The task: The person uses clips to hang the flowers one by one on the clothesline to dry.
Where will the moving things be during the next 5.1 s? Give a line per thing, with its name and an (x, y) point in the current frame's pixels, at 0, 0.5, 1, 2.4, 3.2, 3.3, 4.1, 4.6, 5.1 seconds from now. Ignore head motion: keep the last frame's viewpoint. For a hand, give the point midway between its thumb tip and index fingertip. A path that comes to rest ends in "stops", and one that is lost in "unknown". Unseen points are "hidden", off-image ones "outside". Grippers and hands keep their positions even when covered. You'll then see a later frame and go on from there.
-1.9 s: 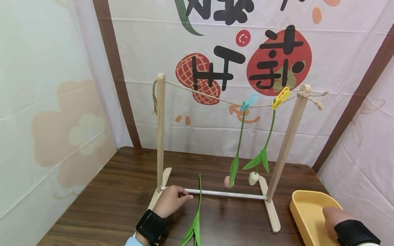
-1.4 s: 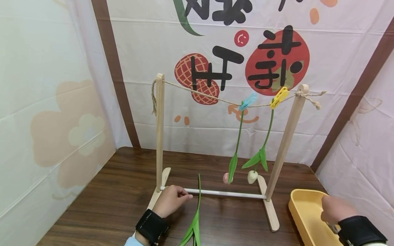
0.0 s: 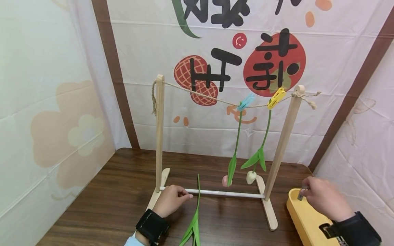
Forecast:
gray clothespin: (302, 193) (285, 189) (267, 188) (240, 192) stops
left hand: (183, 196) (183, 196) (183, 195) (183, 195) (185, 197) (185, 196) (192, 200) stops
right hand: (293, 190) (278, 185) (260, 185) (233, 189) stops

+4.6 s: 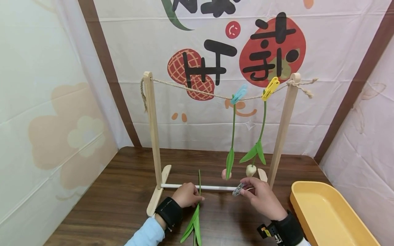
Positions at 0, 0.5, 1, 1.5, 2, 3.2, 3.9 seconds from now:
orange artificial tulip: (198, 207) (198, 205) (196, 201) (195, 196) (196, 187) (198, 155) (200, 146)
left hand: (193, 201) (192, 199) (191, 194) (192, 188) (192, 181) (193, 153) (194, 144)

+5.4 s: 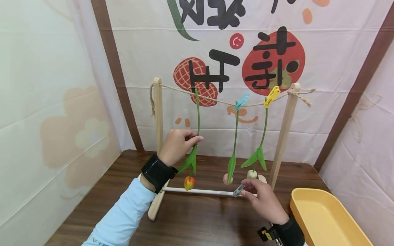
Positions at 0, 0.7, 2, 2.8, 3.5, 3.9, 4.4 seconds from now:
gray clothespin: (239, 190) (239, 165) (219, 116) (212, 96) (206, 92) (202, 93) (200, 95)
right hand: (232, 188) (233, 166) (217, 115) (209, 93) (204, 87) (199, 88) (197, 90)

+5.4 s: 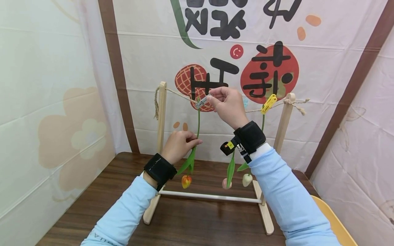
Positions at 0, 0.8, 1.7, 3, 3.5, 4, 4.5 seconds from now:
left hand: (192, 142) (193, 141) (189, 144) (188, 150) (188, 154) (187, 159) (187, 165)
right hand: (200, 96) (201, 95) (207, 106) (218, 133) (221, 143) (222, 153) (225, 160)

